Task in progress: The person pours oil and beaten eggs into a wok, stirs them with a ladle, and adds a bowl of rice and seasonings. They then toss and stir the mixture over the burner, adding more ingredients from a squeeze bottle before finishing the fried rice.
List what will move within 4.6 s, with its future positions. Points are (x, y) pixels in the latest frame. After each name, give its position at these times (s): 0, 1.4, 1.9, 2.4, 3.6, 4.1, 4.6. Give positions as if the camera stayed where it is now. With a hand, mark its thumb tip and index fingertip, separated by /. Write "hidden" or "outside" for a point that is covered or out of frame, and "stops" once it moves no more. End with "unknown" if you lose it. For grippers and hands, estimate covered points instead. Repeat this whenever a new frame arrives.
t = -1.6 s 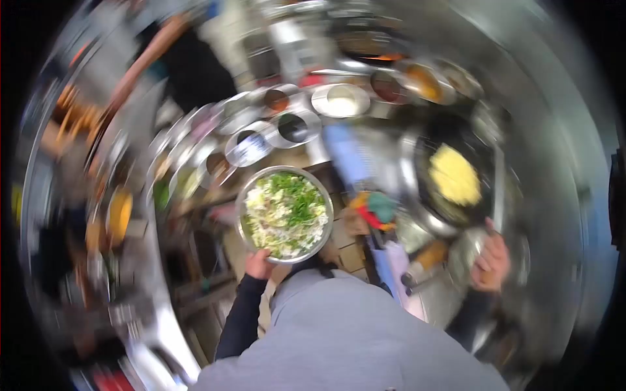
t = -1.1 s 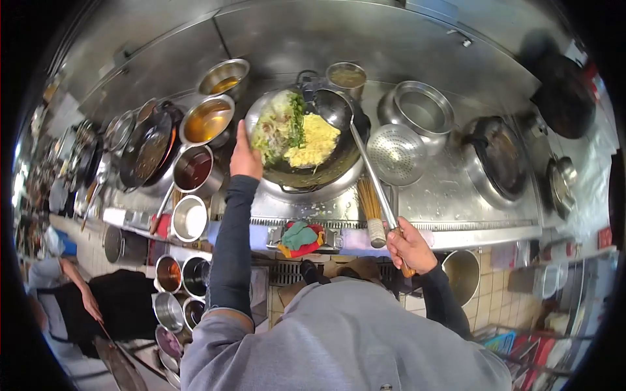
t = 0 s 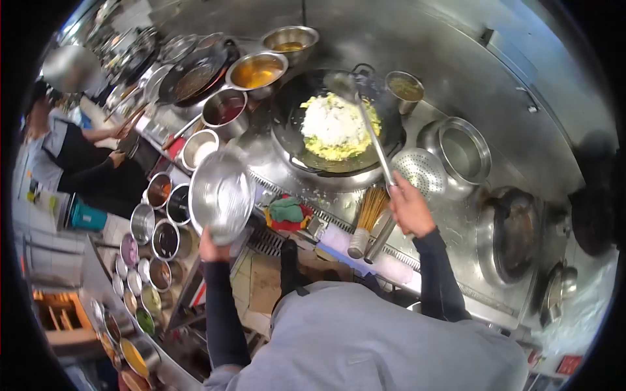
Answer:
steel mixing bowl: (221, 197) outside outside outside outside outside hidden
long steel ladle with wooden handle: (371, 135) (356, 157) hidden hidden (418, 161) hidden hidden
left hand: (206, 227)/(215, 218) outside unknown
right hand: (395, 190)/(391, 175) (378, 184)/(373, 188) unknown

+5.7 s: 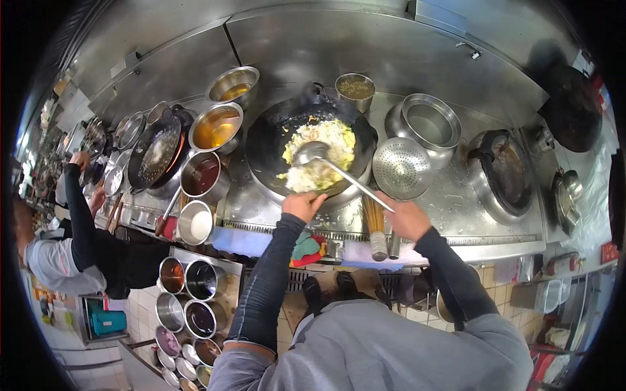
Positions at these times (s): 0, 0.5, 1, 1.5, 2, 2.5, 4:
long steel ladle with wooden handle: (344, 176) (321, 191) (311, 206) (321, 248) (304, 189) (290, 141) (302, 92)
large black wok: (311, 147) (310, 142) (304, 155) (305, 172) (307, 167) (310, 141) (307, 147)
left hand: (325, 196)/(312, 202) (318, 203)/(315, 203) (320, 223)/(313, 225) (315, 241)/(309, 241) (319, 242)/(314, 242) (312, 202)/(308, 202) (312, 207)/(307, 204)
right hand: (386, 212)/(379, 192) (355, 247)/(354, 220) (354, 252)/(343, 223) (376, 306)/(360, 273) (336, 245)/(332, 219) (312, 80)/(318, 95) (288, 37)/(295, 46)

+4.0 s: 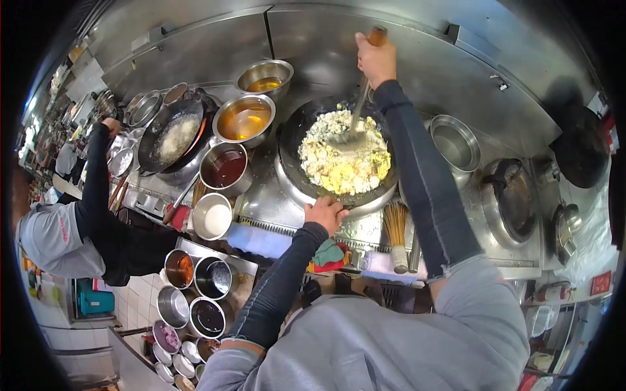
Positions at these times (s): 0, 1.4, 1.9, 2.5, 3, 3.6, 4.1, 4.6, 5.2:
long steel ladle with wooden handle: (361, 101) (389, 110) (390, 97) (392, 155) (394, 212) (381, 198) (355, 201) (363, 190) (383, 220)
large black wok: (338, 152) (344, 150) (345, 148) (345, 151) (331, 184) (338, 169) (330, 169) (333, 175) (334, 190)
left hand: (346, 215)/(339, 211) (345, 213)/(338, 209) (344, 213)/(337, 210) (346, 211)/(338, 211) (353, 241)/(346, 241) (362, 232)/(349, 232) (358, 239)/(350, 238) (355, 252)/(347, 252) (359, 267)/(349, 264)
right hand: (357, 43)/(362, 53) (395, 60)/(397, 72) (398, 41)/(399, 50) (410, 89)/(419, 106) (468, 172)/(465, 191) (449, 144)/(448, 165) (423, 161)/(423, 178) (427, 161)/(426, 176) (448, 166)/(449, 186)

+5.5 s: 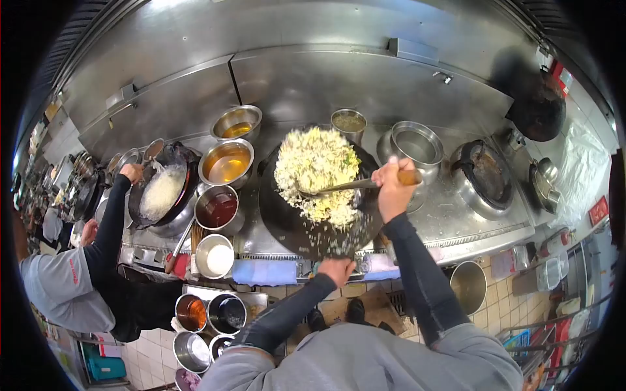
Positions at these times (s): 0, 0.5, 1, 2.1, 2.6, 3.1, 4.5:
long steel ladle with wooden handle: (352, 186) (364, 197) (376, 211) (332, 151) (337, 146) (338, 145) (328, 142)
large black wok: (322, 197) (324, 207) (319, 204) (315, 172) stops
left hand: (355, 259)/(349, 260) (357, 269)/(345, 272) (359, 258)/(349, 261) (341, 225)/(335, 225) stops
right hand: (390, 156)/(394, 168) (395, 159)/(401, 171) (403, 167)/(407, 181) (333, 108)/(340, 121) (341, 93)/(343, 103) (338, 90)/(344, 99) (325, 96)/(330, 105)

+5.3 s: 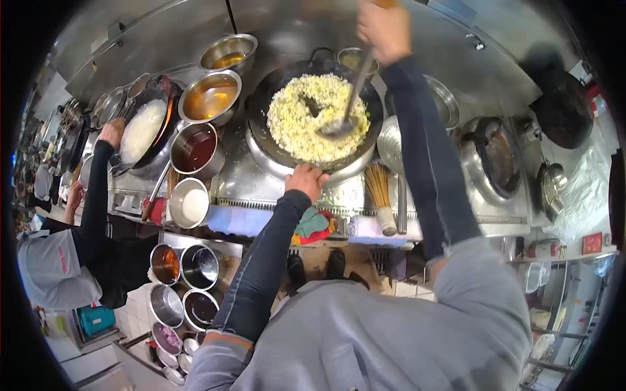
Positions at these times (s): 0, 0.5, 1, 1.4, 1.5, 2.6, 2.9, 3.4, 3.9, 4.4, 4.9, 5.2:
long steel ladle with wooden handle: (358, 83) (374, 98) (331, 108) (354, 87) (341, 77) (332, 162) (336, 148) (330, 103) (366, 141) (357, 123) (331, 122) (355, 122)
right hand: (357, 11)/(362, 20) (385, 42)/(386, 59) (339, 60)/(346, 78) (373, 36)/(374, 48) (350, 19)/(352, 32) (363, 221)/(347, 214) (350, 189)/(348, 180) (382, 130)/(370, 113) (397, 183)/(395, 163) (384, 166)/(383, 147) (357, 164)/(358, 153) (377, 168)/(376, 155)

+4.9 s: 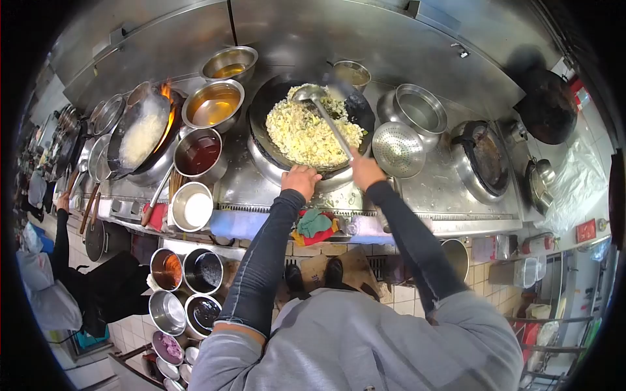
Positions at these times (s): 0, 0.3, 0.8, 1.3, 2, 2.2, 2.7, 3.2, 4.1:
long steel ladle with wooden handle: (332, 127) (354, 126) (384, 182) (350, 159) (354, 166) (380, 188) (338, 126) (333, 145) (348, 159)
large black wok: (312, 121) (313, 121) (314, 127) (315, 158) (316, 147) (312, 123) (313, 120) (317, 120) (315, 157)
left hand: (321, 176)/(315, 176) (321, 177)/(315, 177) (343, 186)/(334, 188) (344, 224)/(336, 225) (346, 212)/(336, 215) (335, 180)/(326, 184) (322, 177)/(316, 178) (325, 177)/(319, 179) (346, 226)/(340, 224)
right hand: (357, 164)/(358, 155) (376, 167)/(375, 156) (444, 249)/(436, 214) (389, 214)/(382, 189) (391, 226)/(389, 204) (429, 231)/(425, 210) (375, 160)/(371, 146) (358, 186)/(359, 174) (388, 214)/(384, 189)

